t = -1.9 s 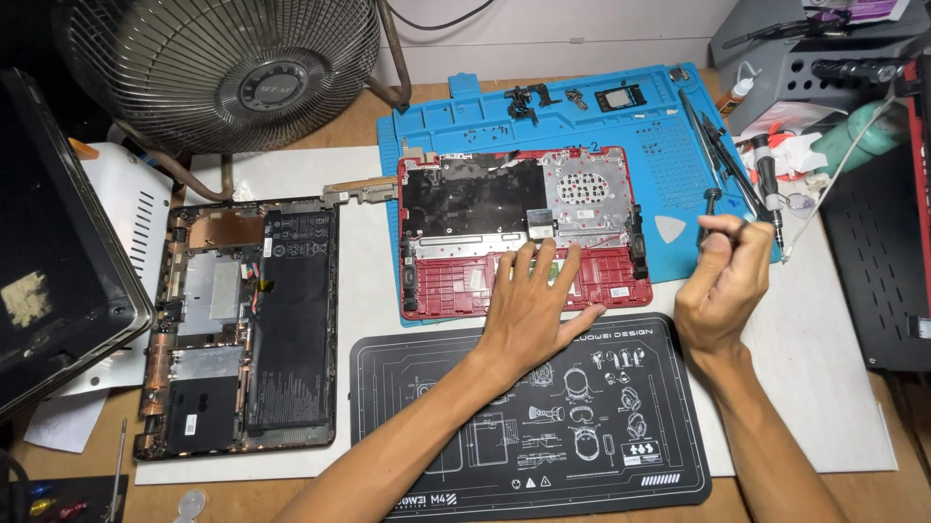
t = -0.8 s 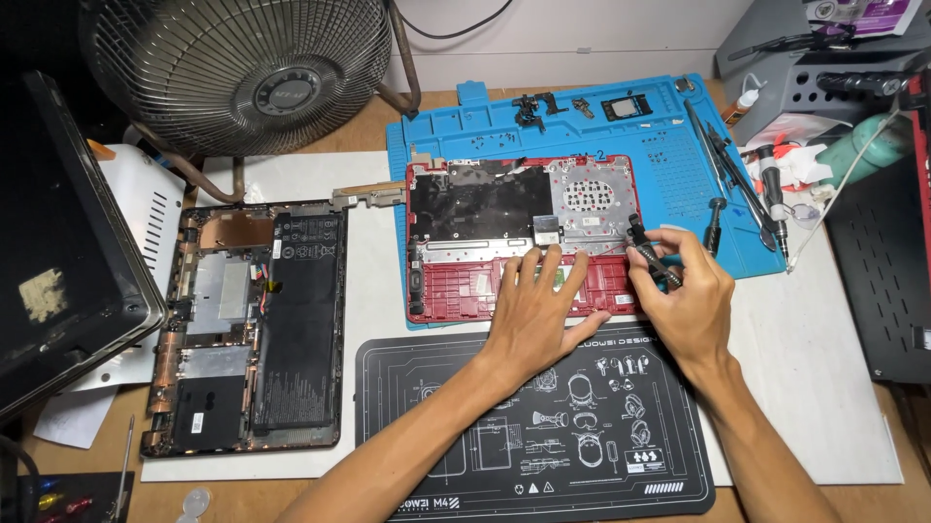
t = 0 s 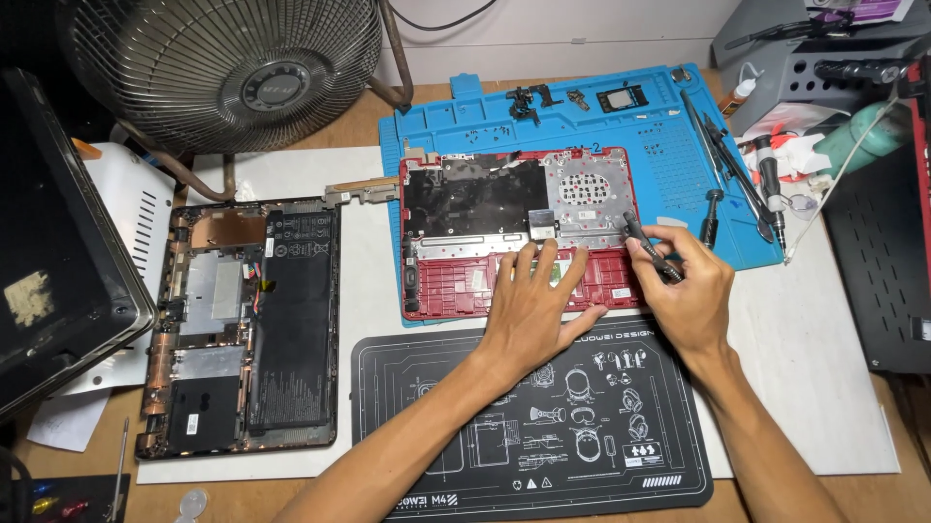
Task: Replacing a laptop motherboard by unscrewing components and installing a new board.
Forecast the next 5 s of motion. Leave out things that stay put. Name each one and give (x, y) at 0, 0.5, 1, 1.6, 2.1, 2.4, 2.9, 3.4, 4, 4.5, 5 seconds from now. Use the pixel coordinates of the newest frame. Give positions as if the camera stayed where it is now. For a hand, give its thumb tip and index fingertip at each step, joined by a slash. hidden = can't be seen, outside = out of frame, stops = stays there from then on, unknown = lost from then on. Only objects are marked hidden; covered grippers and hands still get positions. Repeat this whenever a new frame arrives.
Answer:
small black laptop speaker: (650, 250) (639, 270) (640, 261) (649, 250) (657, 254) (657, 254) (655, 250) (644, 252) (647, 261) stops
left hand: (600, 307)/(582, 255) (601, 307)/(583, 256) (600, 307)/(582, 259) (601, 308)/(583, 257) (611, 309)/(596, 256) (638, 307)/(621, 253) (637, 305)/(616, 257) (637, 304)/(628, 249) (638, 306)/(633, 248) (642, 307)/(653, 273) (645, 306)/(647, 281)
right hand: (633, 240)/(638, 232) (620, 262)/(625, 260) (620, 259)/(629, 254) (635, 247)/(641, 247) (643, 252)/(645, 252) (644, 254)/(648, 247) (642, 254)/(641, 243) (650, 253)/(650, 241) (664, 243)/(660, 244) (670, 257)/(646, 246) (664, 255)/(642, 249)

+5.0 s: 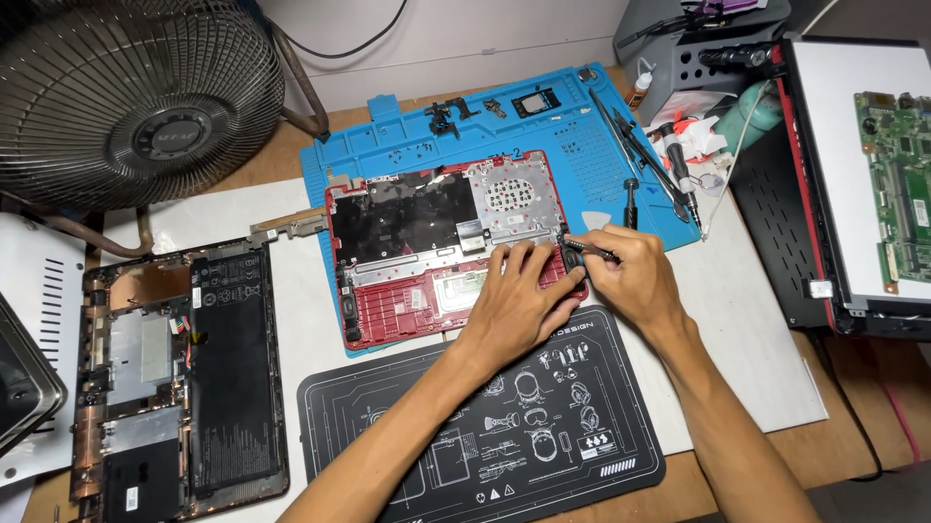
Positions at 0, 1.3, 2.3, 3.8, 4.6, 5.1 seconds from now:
red laptop palmrest assembly: (454, 250) (454, 250) (454, 250) (455, 251) (479, 262) (479, 265)
metal tweezers: (591, 250) (659, 197) hidden (654, 228) stops
small black laptop speaker: (572, 256) (572, 256) (572, 256) hidden (595, 246) (598, 258)
left hand: (576, 300)/(576, 275) (579, 303)/(587, 268) (559, 278)/(552, 241) (415, 215)/(382, 197) (454, 245)/(416, 219) (717, 269)/(704, 248)
right hand: (587, 248)/(566, 246) (660, 208)/(658, 185) (586, 221)/(579, 208) (560, 238)/(558, 226) (570, 238)/(578, 224) (839, 270)/(855, 258)

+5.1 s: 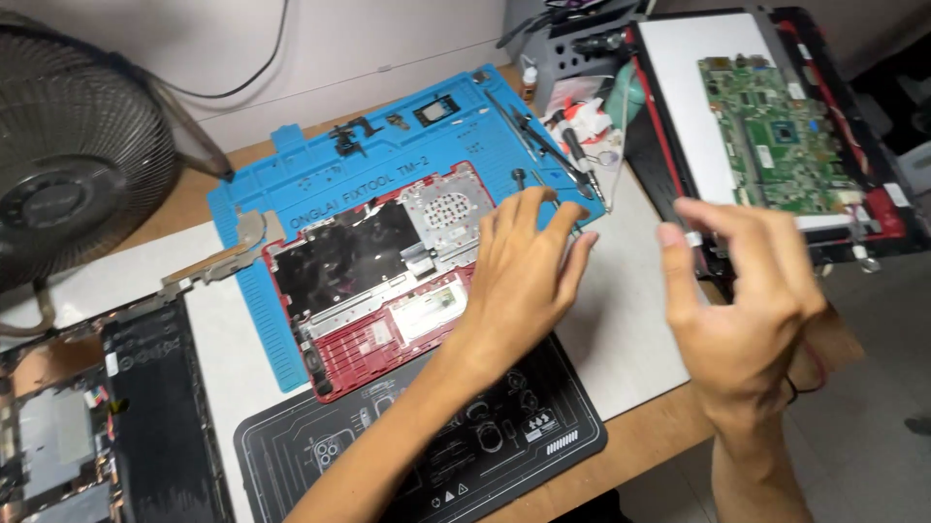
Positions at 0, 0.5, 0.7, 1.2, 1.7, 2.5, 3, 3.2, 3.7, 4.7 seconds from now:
green motherboard: (771, 138) (771, 138) (757, 135) (676, 141) (594, 147) (303, 261) (277, 267) (275, 269) (274, 268) (265, 272)
metal heatsink with copper pipe: (228, 259) (228, 259) (228, 259) (228, 259) (228, 259) (228, 259) (228, 259) (228, 259) (228, 259) (202, 277)
left hand: (589, 238)/(578, 221) (751, 196)/(728, 165) (752, 196)/(726, 165) (748, 186)/(729, 152) (463, 176)/(495, 161) (205, 267)/(217, 265) (195, 290)/(205, 292) (194, 290)/(207, 294) (193, 291)/(203, 294) (164, 295)/(173, 304)
right hand: (674, 220)/(685, 207) (806, 151)/(846, 133) (808, 136)/(852, 122) unknown

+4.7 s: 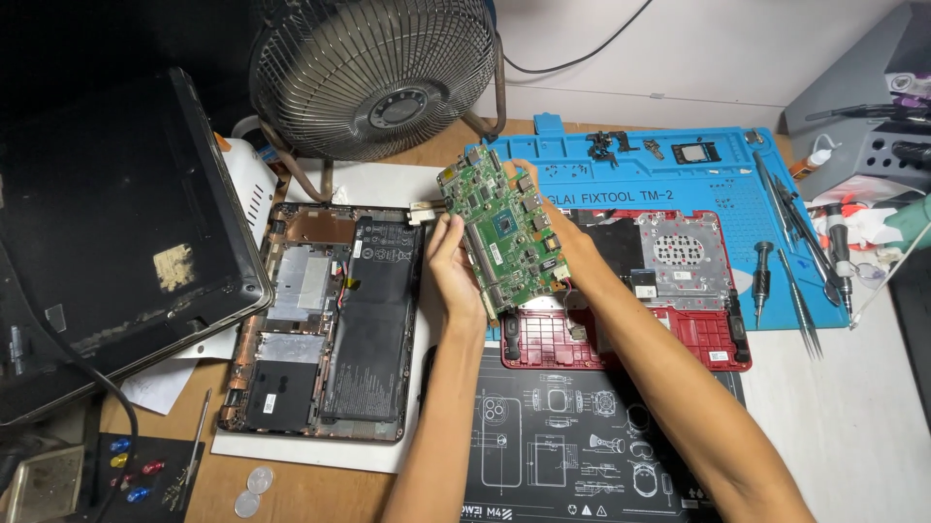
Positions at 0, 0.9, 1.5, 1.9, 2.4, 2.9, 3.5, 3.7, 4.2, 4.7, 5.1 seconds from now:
green motherboard: (500, 232) (537, 223) (612, 226) (609, 231) (595, 230) (563, 222) (579, 234) (582, 235) (579, 239) stops
metal heatsink with copper pipe: (426, 211) (656, 190) (609, 248) (605, 271) (587, 260) (591, 221) (596, 223) (598, 223) (621, 211) (600, 214) (575, 226)
left hand: (452, 220)/(453, 230) (491, 207)/(484, 198) (585, 207)/(583, 202) (598, 202)/(617, 197) (612, 226)/(610, 231) (575, 206)/(579, 215) (582, 219)/(570, 273) (585, 220)/(573, 274) (537, 217)/(501, 184) (528, 223)/(493, 197) (538, 229)/(517, 219)
right hand: (487, 174)/(495, 140) (643, 225)/(664, 210) (629, 274)/(654, 250) (619, 285)/(610, 259) (605, 292)/(586, 262) (612, 273)/(631, 245) (626, 265)/(635, 246) (630, 264)/(639, 244) (648, 256)/(659, 236) (630, 265)/(642, 243) (608, 273)/(618, 252)

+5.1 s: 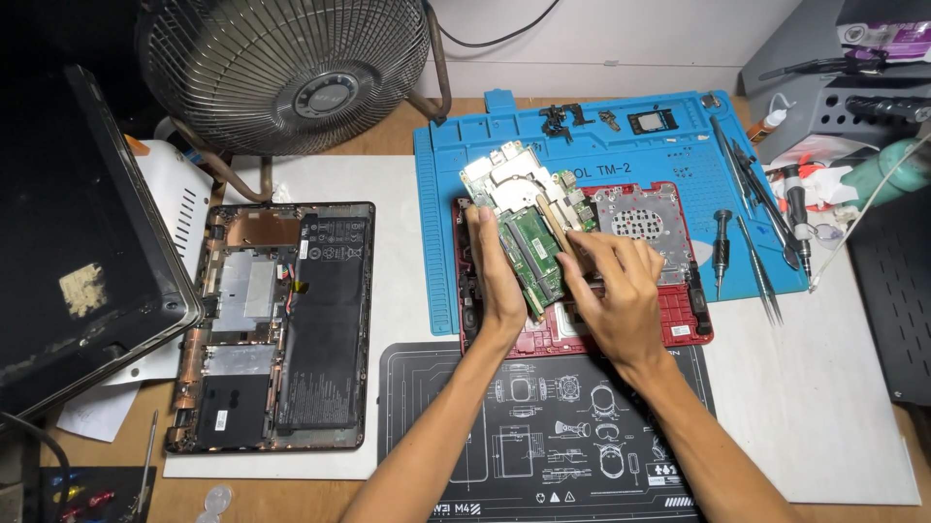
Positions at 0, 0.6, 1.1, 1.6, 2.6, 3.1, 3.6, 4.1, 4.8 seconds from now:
green motherboard: (528, 225) (527, 226) (532, 228) (541, 232) (539, 232) (545, 232) (543, 232) (549, 227) (577, 206)
metal heatsink with copper pipe: (537, 206) (533, 204) (538, 208) (546, 210) (542, 208) (547, 210) (543, 210) (551, 205) (581, 183)
black precision screwdriver: (722, 247) (722, 247) (722, 247) (722, 247) (722, 247) (722, 247) (722, 247) (752, 202) (748, 194)
left hand: (483, 217)/(468, 205) (511, 208)/(466, 203) (516, 210)/(471, 203) (528, 207)/(483, 194) (533, 202)/(482, 189) (539, 213)/(484, 196) (535, 214)/(482, 196) (535, 219)/(501, 189) (570, 181)/(526, 149)
right hand: (563, 257)/(571, 234) (555, 262)/(562, 242) (562, 258)/(568, 238) (592, 243)/(608, 215) (567, 256)/(588, 213) (672, 212)/(675, 199) (712, 234)/(737, 210) (728, 199)/(730, 192) (723, 197)/(744, 188)

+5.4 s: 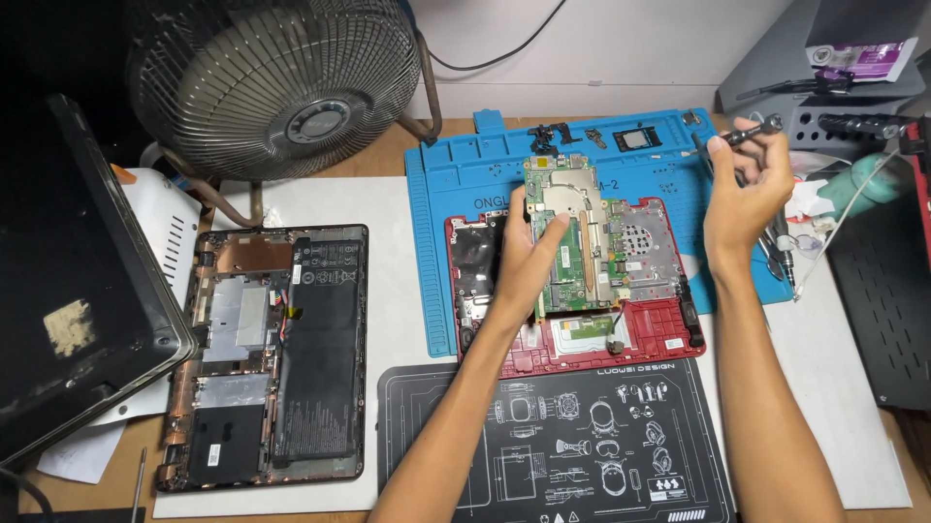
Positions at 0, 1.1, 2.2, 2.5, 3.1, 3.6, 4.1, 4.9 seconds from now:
black precision screwdriver: (742, 137) (751, 139) (661, 181) (657, 187) (657, 187) (660, 187) (686, 175) (635, 203)
left hand: (568, 215)/(525, 180) (572, 214)/(512, 162) (588, 225)/(580, 219) (585, 222)/(581, 219) (583, 220)/(584, 218) (579, 217)/(582, 216) (563, 202)/(513, 160) (571, 212)/(536, 181)
right hand: (719, 142)/(737, 128) (719, 141)/(739, 127) (632, 186)/(637, 155) (626, 189)/(631, 159) (622, 192)/(629, 161) (621, 191)/(631, 163) (635, 184)/(656, 141) (594, 210)/(630, 171)

